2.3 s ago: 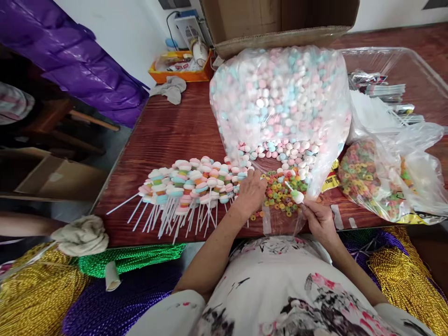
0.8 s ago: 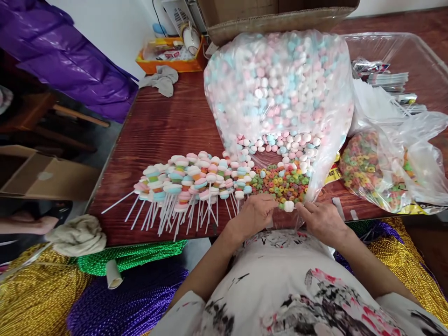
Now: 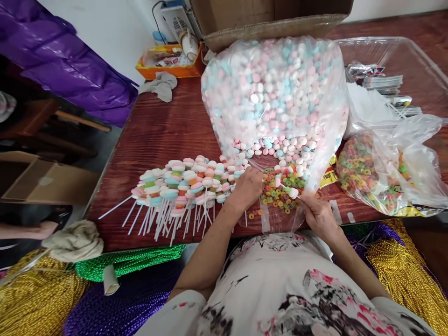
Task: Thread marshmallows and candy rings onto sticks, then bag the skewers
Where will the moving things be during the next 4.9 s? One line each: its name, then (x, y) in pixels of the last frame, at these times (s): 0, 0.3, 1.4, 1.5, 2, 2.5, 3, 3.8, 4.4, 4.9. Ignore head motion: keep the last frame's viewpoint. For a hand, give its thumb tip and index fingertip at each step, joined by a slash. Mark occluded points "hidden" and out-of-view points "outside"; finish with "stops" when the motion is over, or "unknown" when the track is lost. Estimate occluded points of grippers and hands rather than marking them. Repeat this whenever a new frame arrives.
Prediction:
white stick skewer with marshmallows and candy rings: (293, 193) (288, 194) (284, 197) (283, 197) (281, 197) (281, 194) (291, 189) (299, 200) (290, 203) (288, 202)
pink and blue marshmallow: hidden (271, 185) (266, 186) (265, 186) (271, 182) (274, 185) (284, 182) (290, 194) (281, 197) (279, 197)
left hand: (261, 183)/(266, 185) (269, 180)/(272, 176) (267, 196)/(262, 178) (268, 195)/(265, 179) (270, 191)/(269, 179) (270, 191)/(274, 183) (276, 188)/(279, 180) (272, 197)/(275, 196) (267, 194)/(266, 186) (264, 193)/(266, 187)
right hand: (302, 203)/(295, 201) (298, 204)/(292, 202) (294, 209)/(284, 204) (297, 210)/(287, 202) (292, 212)/(283, 202) (292, 207)/(282, 202) (300, 196)/(295, 202) (306, 208)/(300, 208) (298, 212)/(292, 214) (296, 212)/(286, 208)

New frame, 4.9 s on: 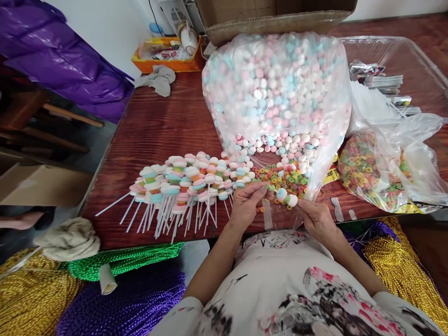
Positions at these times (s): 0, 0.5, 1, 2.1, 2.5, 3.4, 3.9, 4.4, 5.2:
white stick skewer with marshmallows and candy rings: (290, 199) (290, 200) (292, 201) (311, 188) (296, 181) (290, 197) (306, 197) (307, 196) (316, 192)
pink and blue marshmallow: (281, 194) (281, 195) (283, 196) (306, 183) (289, 177) (282, 193) (303, 192) (303, 190) (314, 184)
pink marshmallow: hidden hidden hidden hidden (270, 163) (260, 190) (233, 233) (268, 238) (270, 202)
small candy ring: (268, 188) (271, 187) (274, 187) (304, 179) (284, 174) (276, 191) (300, 186) (300, 186) (312, 178)
left hand: (267, 190)/(269, 184) (269, 190)/(265, 181) (272, 191)/(268, 184) (272, 152)/(274, 153) (272, 163)/(271, 162) (264, 198)/(262, 185) (243, 236)/(236, 220) (275, 241)/(266, 231) (279, 211)/(266, 199)
right hand: (298, 209)/(288, 205) (299, 209)/(291, 210) (299, 209)/(296, 216) (316, 197)/(313, 203) (304, 191)/(300, 197) (299, 206)/(297, 211) (310, 210)/(304, 212) (312, 207)/(304, 211) (320, 205)/(315, 215)

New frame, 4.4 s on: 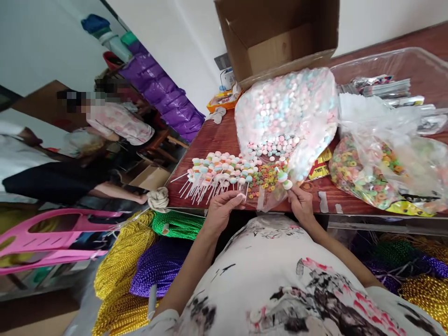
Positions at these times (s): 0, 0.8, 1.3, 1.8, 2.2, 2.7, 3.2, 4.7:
white stick skewer with marshmallows and candy rings: (286, 182) (294, 179) (275, 180) (269, 175) (267, 177) (262, 177) (273, 172) (263, 175)
pink and blue marshmallow: (283, 176) (292, 172) (270, 177) (264, 173) (263, 174) (259, 173) (269, 169) (263, 174)
pink marshmallow: (242, 197) (246, 173) (251, 163) (251, 164) (248, 162) (249, 164) hidden (251, 163)
small candy ring: (281, 173) (291, 167) (266, 174) (261, 171) (260, 172) (257, 172) (267, 166) hidden
left hand: (244, 197)/(244, 195) (250, 179)/(246, 173) (252, 168)/(249, 162) (253, 168)/(252, 162) (248, 162)/(249, 157) (251, 167)/(249, 163) (256, 169)/(262, 161) (252, 169)/(251, 162)
right hand: (288, 190)/(284, 195) (296, 190)/(294, 200) (280, 188)/(276, 192) (274, 180)/(274, 188) (270, 181)/(269, 189) (265, 181)/(265, 190) (273, 178)/(273, 186) (271, 184)/(270, 192)

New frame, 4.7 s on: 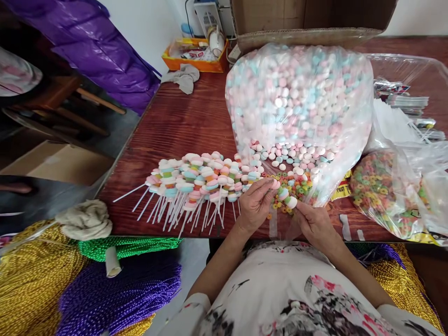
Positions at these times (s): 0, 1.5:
left hand: (275, 192)/(277, 184) (192, 165)/(194, 153)
right hand: (297, 211)/(294, 219) (321, 195)/(311, 193)

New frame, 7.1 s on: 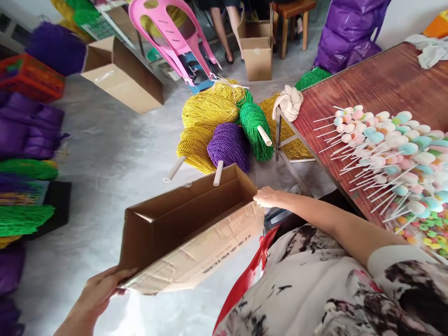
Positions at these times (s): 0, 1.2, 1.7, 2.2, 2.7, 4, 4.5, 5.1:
open brown cardboard box: (193, 229) (198, 238) (234, 199) (248, 189) (249, 193) (248, 187) (367, 183) (367, 183)
right hand: (260, 204)/(260, 204) (254, 222)/(255, 227) (289, 195)/(287, 195) unknown

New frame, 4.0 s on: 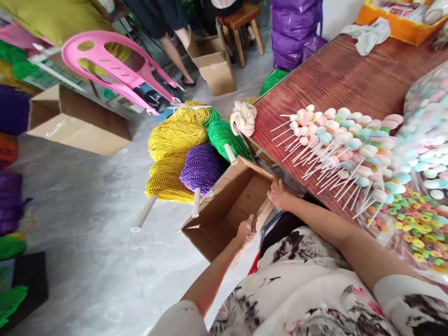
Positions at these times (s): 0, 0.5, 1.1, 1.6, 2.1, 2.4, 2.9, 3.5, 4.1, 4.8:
open brown cardboard box: (230, 210) (324, 193) stops
large clear bag of pastel marshmallows: (427, 140) (427, 140) (427, 140) (427, 140) outside outside outside outside outside outside
left hand: (257, 221)/(258, 221) (272, 174)/(270, 164) outside outside outside (424, 264)/(447, 257) (399, 194)/(396, 198) (410, 203)/(411, 205) (416, 229)/(422, 226) outside

